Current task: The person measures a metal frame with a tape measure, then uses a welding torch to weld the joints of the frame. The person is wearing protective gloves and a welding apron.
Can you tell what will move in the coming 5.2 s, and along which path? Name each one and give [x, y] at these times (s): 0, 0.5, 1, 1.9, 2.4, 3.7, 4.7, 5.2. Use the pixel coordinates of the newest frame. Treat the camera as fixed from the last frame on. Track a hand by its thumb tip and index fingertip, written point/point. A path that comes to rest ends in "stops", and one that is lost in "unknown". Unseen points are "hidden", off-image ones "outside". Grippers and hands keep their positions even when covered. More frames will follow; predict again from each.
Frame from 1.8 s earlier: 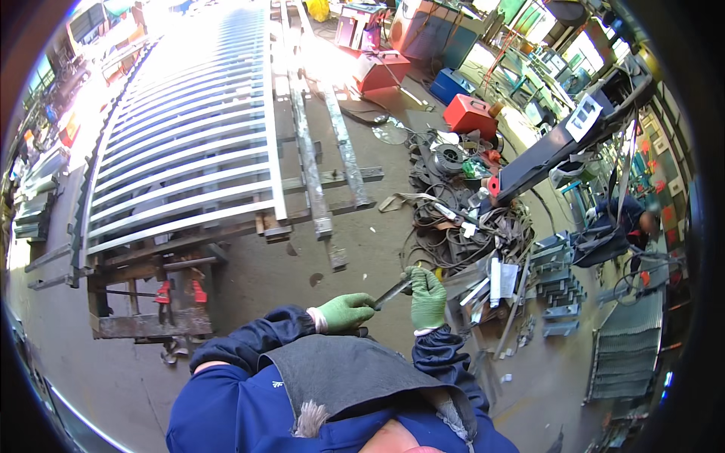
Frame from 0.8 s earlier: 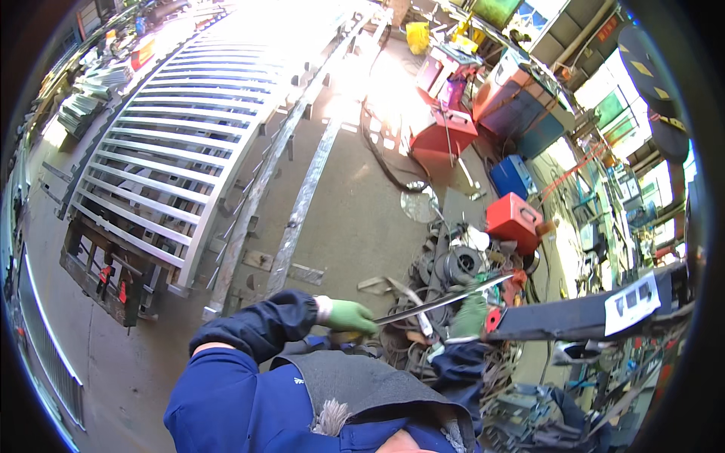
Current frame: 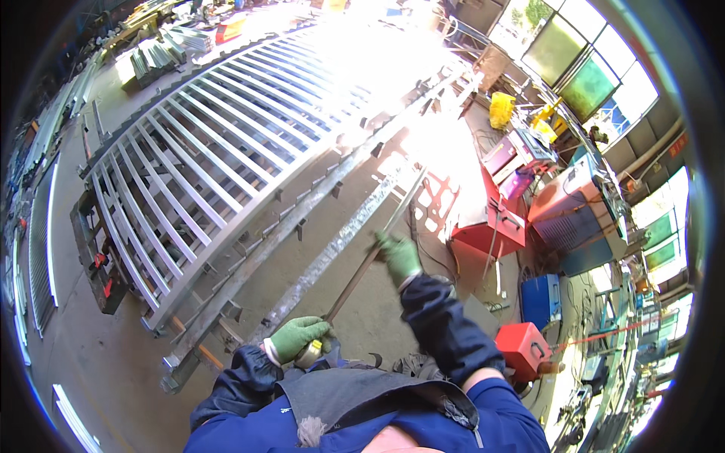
tape measure: [309, 352] [267, 324] [339, 114] [342, 81] [340, 78] [313, 109] [163, 359] [164, 359]
left hand: [327, 326]/[332, 336] [273, 306]/[280, 312] [341, 99]/[346, 106] [344, 72]/[347, 76] [344, 69]/[347, 73] [316, 98]/[316, 104] [159, 335]/[162, 340] [159, 337]/[163, 340]
right hand: [377, 233]/[370, 235] [427, 84]/[414, 90] [354, 108]/[357, 102] [356, 109]/[360, 101] [356, 109]/[360, 102] [358, 109]/[361, 101] [275, 173]/[280, 164] [281, 169]/[287, 158]

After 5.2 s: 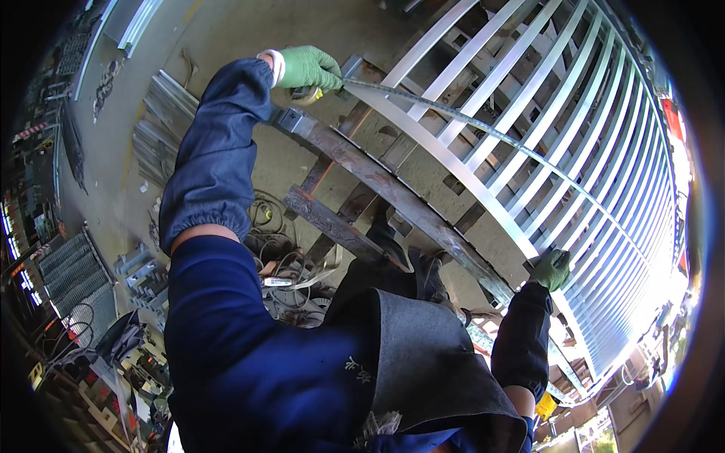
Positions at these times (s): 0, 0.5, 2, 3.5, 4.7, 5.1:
tape measure: [305, 94] [307, 97] [314, 90] [493, 395] [546, 411] [564, 398]
left hand: [339, 84]/[335, 85] [335, 88]/[339, 87] [340, 86]/[338, 84] [545, 375]/[540, 365] [595, 361]/[592, 362] [603, 364]/[600, 364]
right hand: [559, 249]/[567, 252] [560, 248]/[567, 250] [557, 247]/[563, 249] [511, 393]/[508, 381] [557, 405]/[555, 398] [574, 394]/[574, 387]

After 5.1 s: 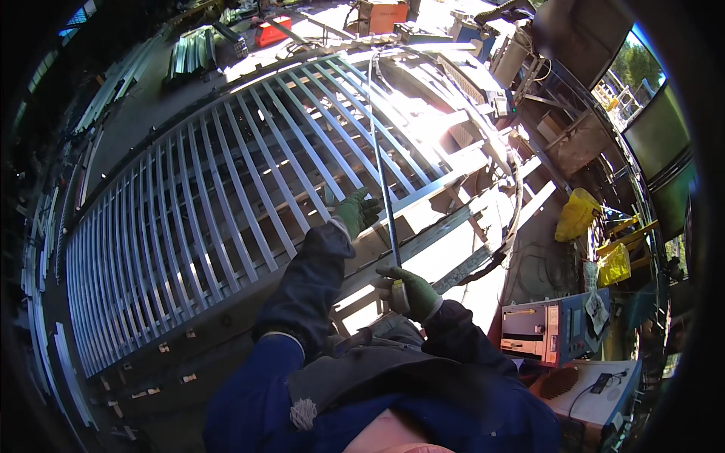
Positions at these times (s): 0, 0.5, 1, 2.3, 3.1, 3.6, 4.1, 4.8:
tape measure: [399, 297] [439, 192] [407, 64] [457, 177] [430, 240] [446, 232] [321, 254] [333, 255]
left hand: [363, 190]/[370, 194] [404, 181]/[402, 182] [377, 202]/[371, 198] [405, 218]/[400, 211] [387, 188]/[392, 187] [179, 231]/[185, 230] [184, 240]/[189, 240] [205, 246]/[208, 247]
right hand: [392, 271]/[379, 272] [437, 170]/[424, 172] [398, 57]/[393, 52] [453, 159]/[445, 163] [417, 216]/[405, 221] [435, 237]/[429, 247] [295, 249]/[295, 259] [310, 247]/[312, 260]

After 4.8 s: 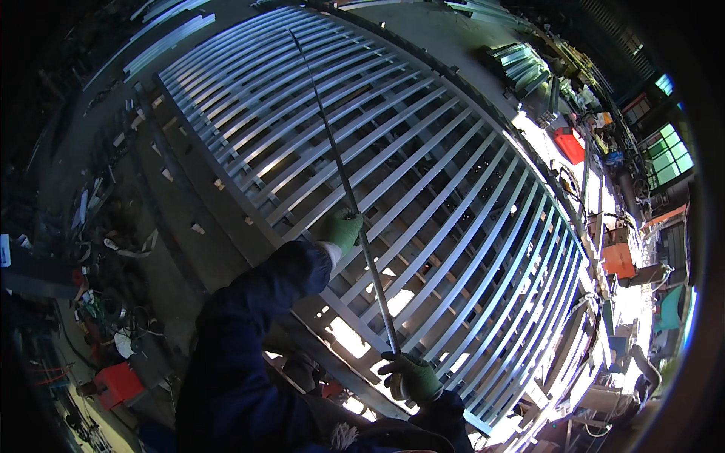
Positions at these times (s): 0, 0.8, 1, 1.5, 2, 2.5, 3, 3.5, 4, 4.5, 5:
tape measure: [398, 385] [399, 402] [399, 397] [379, 333] [368, 290] [372, 295] [369, 295] [370, 295] [371, 296] [374, 298] [369, 291]
left hand: [361, 215]/[361, 218] [359, 224]/[362, 225] [357, 206]/[361, 204] [328, 105]/[333, 108] [324, 105]/[328, 109] [326, 116]/[331, 120] [324, 115]/[329, 119] [324, 116]/[329, 120] [324, 119]/[327, 122] [329, 123]/[333, 128] [318, 116]/[322, 120]
right hand: [400, 357]/[385, 357] [401, 373]/[384, 373] [401, 369]/[384, 370] [382, 308]/[372, 308] [368, 258]/[356, 260] [371, 263]/[360, 266] [369, 264]/[358, 266] [370, 264]/[360, 266] [371, 266]/[361, 268] [373, 268]/[364, 271] [369, 261]/[359, 264]

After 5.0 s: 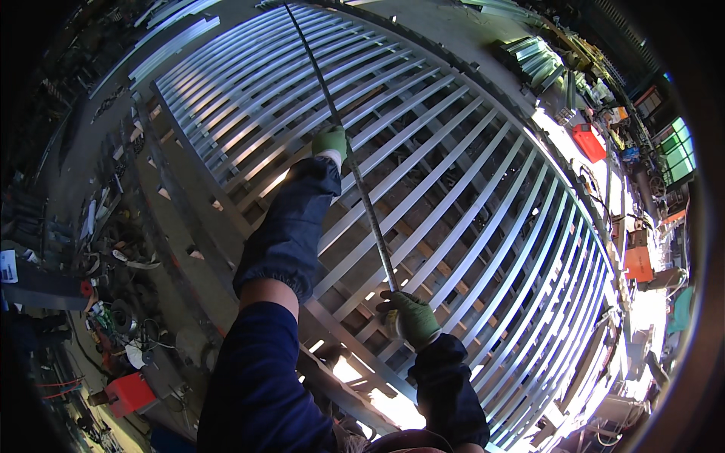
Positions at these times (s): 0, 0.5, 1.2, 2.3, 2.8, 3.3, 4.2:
tape measure: [393, 324] [396, 322] [395, 326] [440, 387] outside outside outside
left hand: [337, 126]/[342, 130] [343, 123]/[348, 123] [343, 126]/[349, 130] [336, 196]/[339, 192] [369, 382]/[372, 367] [387, 426]/[387, 413] [412, 428]/[413, 419]
right hand: [395, 295]/[383, 296] [398, 292]/[386, 293] [397, 296]/[385, 297] [446, 365]/[438, 364] outside outside outside

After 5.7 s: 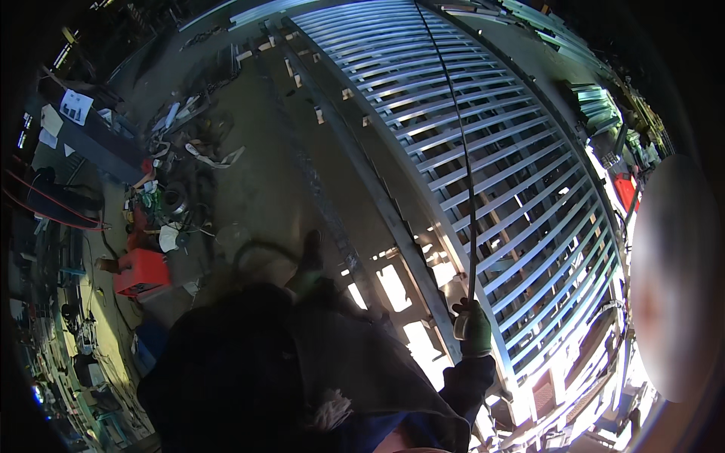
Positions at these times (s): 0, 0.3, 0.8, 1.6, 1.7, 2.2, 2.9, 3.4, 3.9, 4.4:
tape measure: [462, 326] [386, 198] [336, 74] [216, 37] [205, 44] [209, 31] [267, 5] outside outside outside
left hand: [328, 288]/[333, 288] [285, 219]/[288, 219] [205, 176]/[209, 179] [196, 98]/[200, 101] [195, 87]/[200, 89] [215, 55]/[219, 55] [279, 21]/[280, 23] [334, 14]/[336, 16] [321, 11]/[323, 14] [283, 16]/[291, 15]
right hand: [477, 301]/[465, 297] [428, 198]/[419, 196] [384, 89]/[374, 99] [238, 57]/[239, 59] [222, 62]/[223, 64] [217, 46]/[225, 47] [258, 53]/[265, 57] [202, 83]/[202, 89] [205, 77]/[205, 83] [192, 115]/[193, 121]

